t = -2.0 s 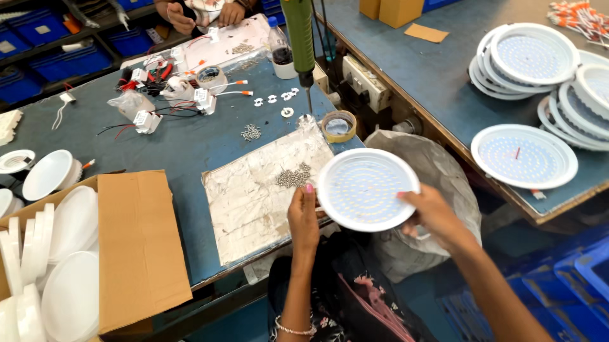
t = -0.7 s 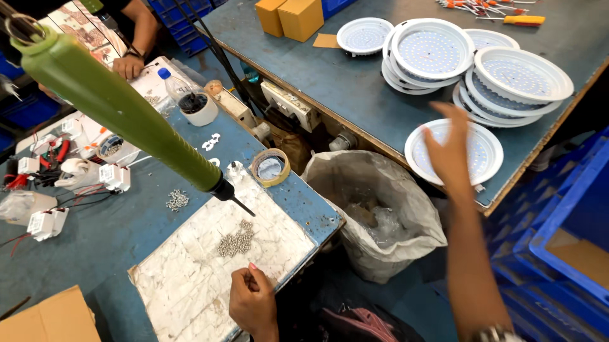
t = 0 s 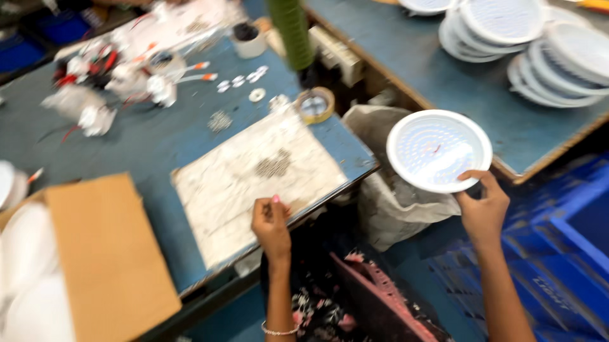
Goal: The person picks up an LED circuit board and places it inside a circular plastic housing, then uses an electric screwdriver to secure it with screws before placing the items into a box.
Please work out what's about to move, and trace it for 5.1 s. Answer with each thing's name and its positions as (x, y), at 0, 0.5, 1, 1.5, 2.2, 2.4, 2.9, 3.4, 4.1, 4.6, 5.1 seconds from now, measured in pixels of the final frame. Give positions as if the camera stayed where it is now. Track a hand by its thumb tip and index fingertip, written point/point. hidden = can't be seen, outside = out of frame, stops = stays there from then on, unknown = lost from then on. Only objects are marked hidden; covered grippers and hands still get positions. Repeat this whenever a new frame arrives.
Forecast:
round white housing with LED board and red wire: (439, 151) (251, 209) (257, 217) (262, 214) (262, 214) (262, 214) (262, 214) (262, 214) (262, 214) (261, 209) (262, 205)
green electric screwdriver: (290, 33) (290, 33) (290, 33) (290, 33) (312, 44) (308, 50) (317, 85) (330, 90) (321, 93) (284, 83) (285, 85)
left hand: (275, 197)/(280, 206) (212, 239)/(192, 231) (235, 203)/(224, 192) (278, 165)/(273, 166) (277, 168)/(266, 171) (271, 192)/(269, 181) (299, 229)/(292, 223) (297, 234)/(289, 227) (291, 221)/(282, 222) (278, 211)/(282, 196) (274, 213)/(279, 197)
right hand: (454, 186)/(463, 177) (283, 228)/(280, 215) (315, 221)/(292, 209) (309, 91)/(309, 70) (247, 6)/(263, 15) (241, 48)/(266, 20) (289, 118)/(263, 124) (298, 155)/(276, 146) (300, 141)/(270, 137) (246, 104)/(243, 118) (248, 105)/(246, 122)

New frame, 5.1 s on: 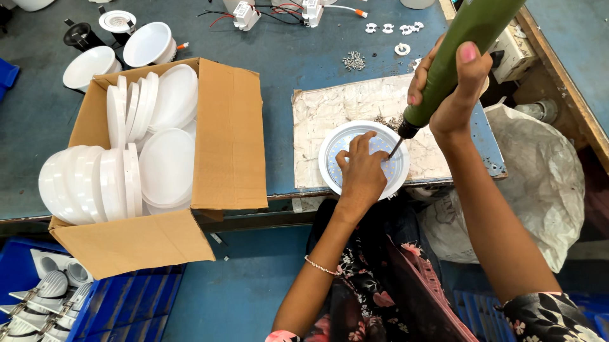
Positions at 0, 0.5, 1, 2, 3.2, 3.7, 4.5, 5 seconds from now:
green electric screwdriver: (457, 57) (465, 56) (463, 53) (546, 50) (511, 76) (481, 81) (469, 85) (467, 85)
left hand: (376, 171)/(387, 160) (329, 147)/(326, 138) (325, 148)/(323, 142) (396, 116)/(399, 118) (381, 117)/(381, 115) (352, 177)/(344, 176) (354, 180)/(353, 174) (357, 179)/(352, 177)
right hand: (472, 48)/(435, 68) (472, 66)/(433, 82) (471, 62)/(433, 76) (588, 65)/(496, 76) (576, 77)/(493, 85) (552, 93)/(467, 81) (533, 103)/(449, 94) (529, 112)/(447, 97)

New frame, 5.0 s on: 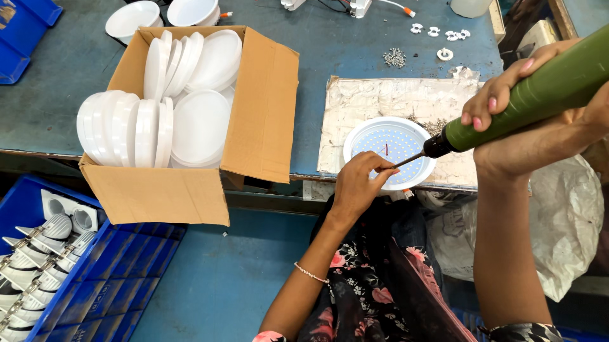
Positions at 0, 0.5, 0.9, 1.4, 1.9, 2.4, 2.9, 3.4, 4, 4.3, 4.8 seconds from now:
green electric screwdriver: (538, 91) (515, 88) (505, 99) (497, 115) (494, 106) outside outside outside (586, 40) (550, 27) (527, 22)
left hand: (396, 171)/(390, 169) (387, 180)/(391, 176) (379, 179)/(385, 167) (360, 141)/(352, 147) (359, 140)/(352, 146) (358, 142)/(344, 143) (439, 117)/(444, 110) (447, 103)/(443, 101) (413, 143)/(410, 119) (403, 139)/(398, 114) (400, 130)/(390, 111)
right hand: outside/(516, 100) (540, 110)/(477, 100) (519, 122)/(465, 114) (480, 147)/(448, 124) (488, 132)/(447, 118) outside/(598, 76) outside outside outside/(564, 44) outside/(541, 26) (608, 1)/(514, 20)

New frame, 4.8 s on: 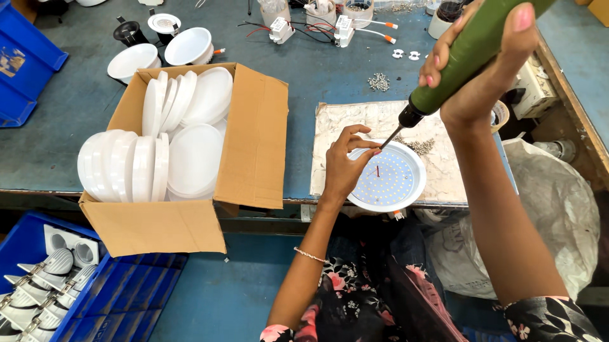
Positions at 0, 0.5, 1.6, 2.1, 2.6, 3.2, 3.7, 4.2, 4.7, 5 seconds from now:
green electric screwdriver: (471, 49) (466, 57) (377, 67) (369, 65) (365, 76) (375, 81) (440, 52) (605, 45) (594, 37) (590, 40)
left hand: (380, 150)/(369, 132) (382, 152)/(371, 132) (340, 178)/(342, 159) (342, 154)/(336, 169) (342, 153)/(333, 170) (342, 151)/(334, 169) (339, 150)/(331, 164) (425, 133)/(422, 130) (429, 135)/(425, 135) (428, 147)/(423, 144)
right hand: (533, 31)/(463, 48) (532, 36)/(461, 54) (380, 69)/(360, 83) (371, 67)/(353, 85) (358, 84)/(348, 102) (369, 100)/(352, 114) (477, 50)/(417, 64) outside/(568, 68) outside/(550, 70) outside/(558, 54)

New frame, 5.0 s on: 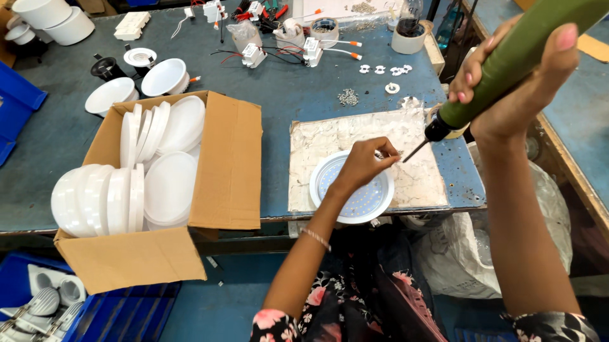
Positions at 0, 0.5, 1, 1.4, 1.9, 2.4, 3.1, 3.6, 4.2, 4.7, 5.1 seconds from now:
green electric screwdriver: (514, 59) (473, 67) (453, 76) (397, 67) (375, 65) (364, 66) (358, 71) (368, 77) (436, 88) (460, 110) (453, 109)
left hand: (397, 159)/(393, 156) (378, 173)/(370, 157) (373, 167)/(365, 149) (343, 165)/(348, 145) (334, 176)/(343, 154) (333, 166)/(319, 177) (336, 160)/(323, 176) (335, 161)/(322, 177) (335, 163)/(322, 179) stops
right hand: (575, 54)/(491, 71) (525, 69)/(452, 83) (509, 67)/(442, 78) (404, 69)/(377, 80) (378, 70)/(359, 85) (367, 65)/(353, 80) (356, 78)/(345, 95) (366, 86)/(350, 102) (454, 93)/(418, 98) (479, 123)/(440, 124) (475, 123)/(436, 125)

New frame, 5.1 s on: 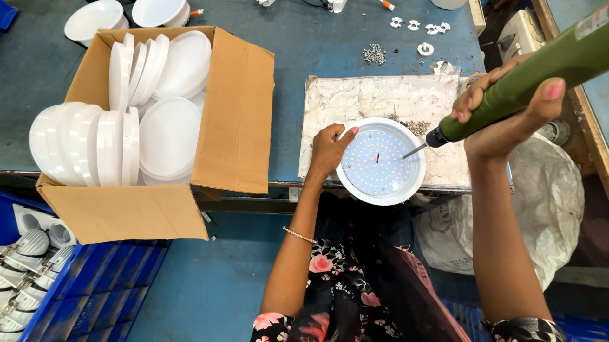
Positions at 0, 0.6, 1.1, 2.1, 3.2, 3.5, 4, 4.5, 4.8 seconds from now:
green electric screwdriver: (528, 76) (523, 82) (523, 77) (497, 136) (484, 148) (484, 160) (492, 121) (441, 88) (441, 89)
right hand: (558, 95)/(495, 93) (556, 96)/(492, 91) (569, 97)/(486, 86) (550, 158)/(476, 137) (549, 185)/(451, 148) (534, 202)/(440, 162) (556, 149)/(464, 123) (469, 115)/(413, 105) (472, 115)/(414, 106)

